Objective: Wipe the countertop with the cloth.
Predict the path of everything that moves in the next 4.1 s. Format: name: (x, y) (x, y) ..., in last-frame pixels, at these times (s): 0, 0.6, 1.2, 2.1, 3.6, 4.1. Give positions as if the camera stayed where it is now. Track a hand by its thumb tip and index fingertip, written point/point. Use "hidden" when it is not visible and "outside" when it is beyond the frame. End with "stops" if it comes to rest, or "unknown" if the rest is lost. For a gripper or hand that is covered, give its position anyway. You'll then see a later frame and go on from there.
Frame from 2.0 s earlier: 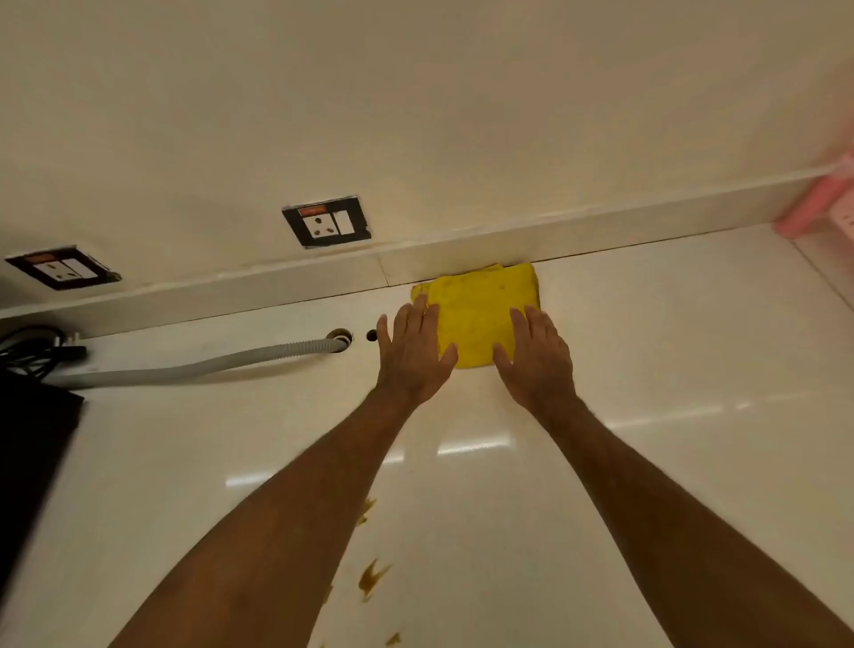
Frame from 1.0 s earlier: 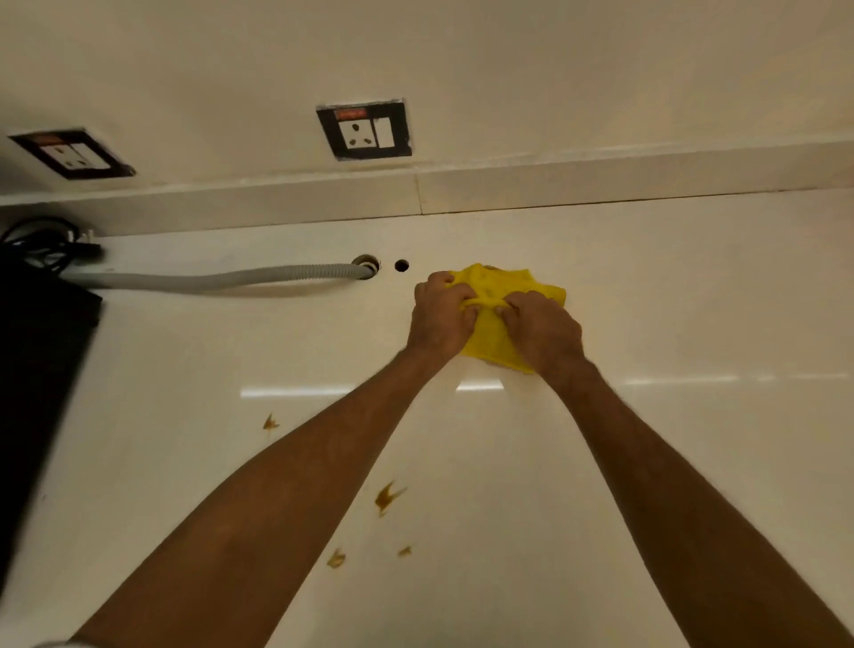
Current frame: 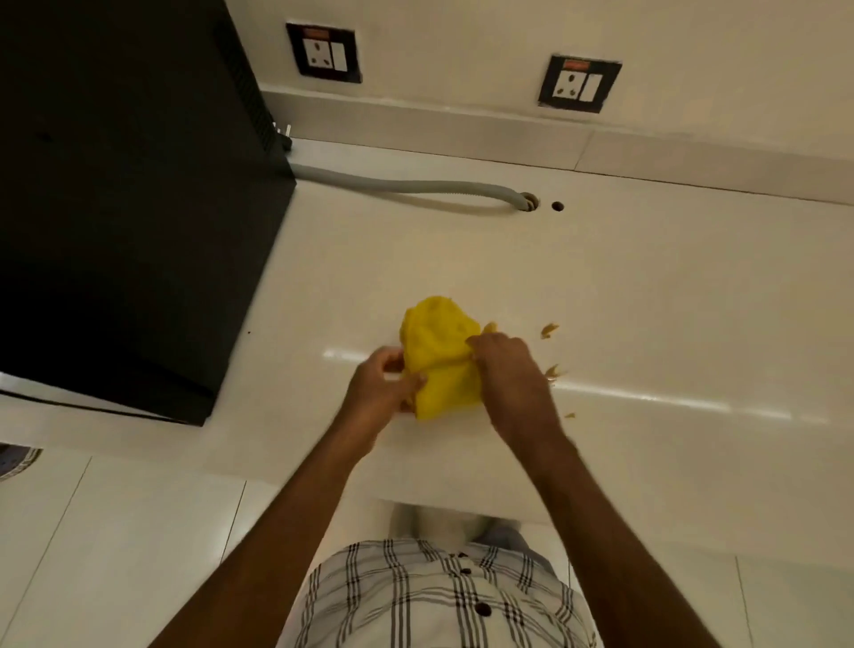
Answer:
yellow cloth: (442, 354) (435, 396) (490, 321) (551, 367) (652, 349) (509, 443)
left hand: (423, 378)/(412, 363) (366, 367)/(352, 343) (366, 362)/(356, 339) (400, 352)/(388, 329) (408, 340)/(396, 322) (399, 339)/(387, 318)
right hand: (485, 370)/(475, 354) (381, 399)/(399, 363) (456, 316)/(463, 294) (504, 354)/(520, 330) (606, 328)/(623, 314) (469, 463)/(469, 420)

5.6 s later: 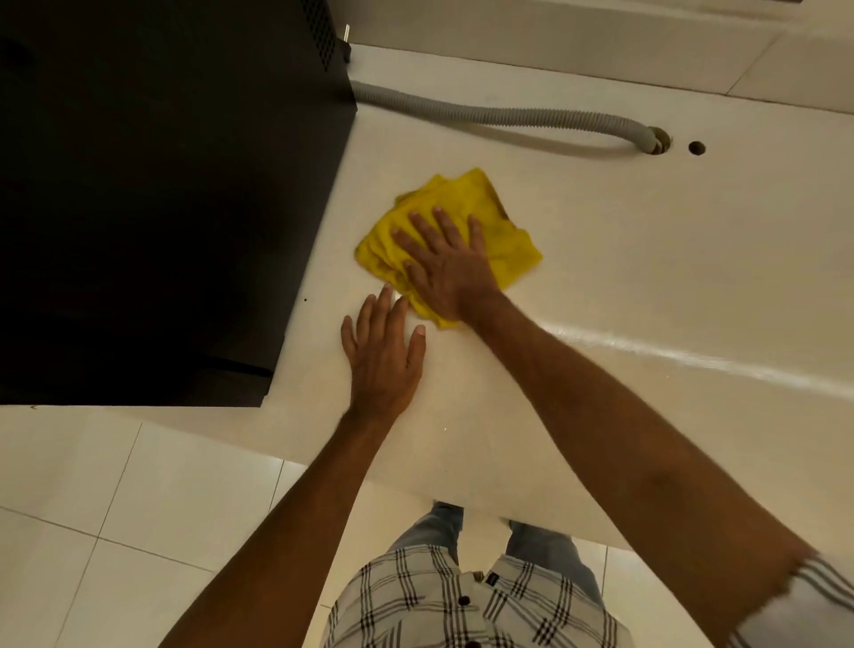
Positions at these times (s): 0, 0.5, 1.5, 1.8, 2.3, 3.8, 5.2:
yellow cloth: (448, 244) (580, 327) (630, 447) (846, 423) (616, 393) (733, 480) (539, 307)
left hand: (415, 324)/(399, 300) (464, 305)/(447, 277) (496, 301)/(482, 271) (497, 300)/(482, 272) (497, 299)/(483, 271) (502, 298)/(480, 275) (403, 342)/(382, 307)
right hand: (410, 267)/(403, 238) (523, 327)/(540, 294) (594, 442)/(614, 400) (795, 384)/(820, 363) (585, 391)/(596, 349) (682, 432)/(717, 417) (491, 298)/(509, 267)

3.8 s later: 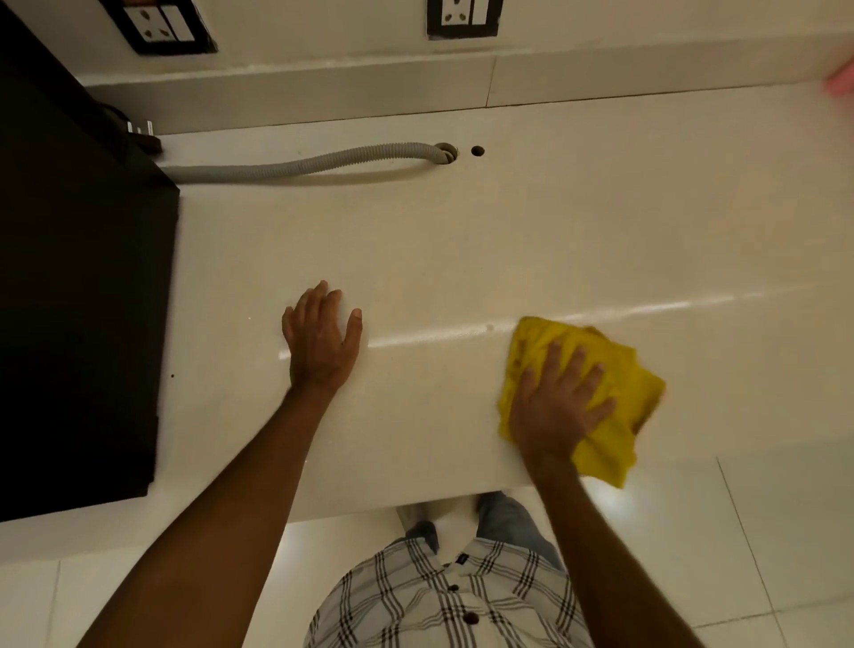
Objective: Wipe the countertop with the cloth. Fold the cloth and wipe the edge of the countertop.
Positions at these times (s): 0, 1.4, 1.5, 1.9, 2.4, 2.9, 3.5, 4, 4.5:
yellow cloth: (579, 395) (390, 311) (363, 358) (534, 388) (510, 390) (494, 384) (528, 341) (605, 219) (627, 140)
left hand: (352, 314)/(334, 300) (276, 382)/(250, 357) (277, 381)/(251, 358) (278, 383)/(252, 358) (359, 365)/(337, 339) (473, 387)/(441, 357) (508, 322)/(500, 305) (581, 196)/(573, 185) (609, 108)/(602, 101)
right hand: (531, 372)/(556, 351) (346, 317)/(356, 286) (324, 381)/(326, 343) (507, 388)/(514, 353) (463, 379)/(482, 353) (523, 394)/(539, 356) (554, 333)/(553, 312) (633, 203)/(624, 188) (660, 115)/(650, 101)

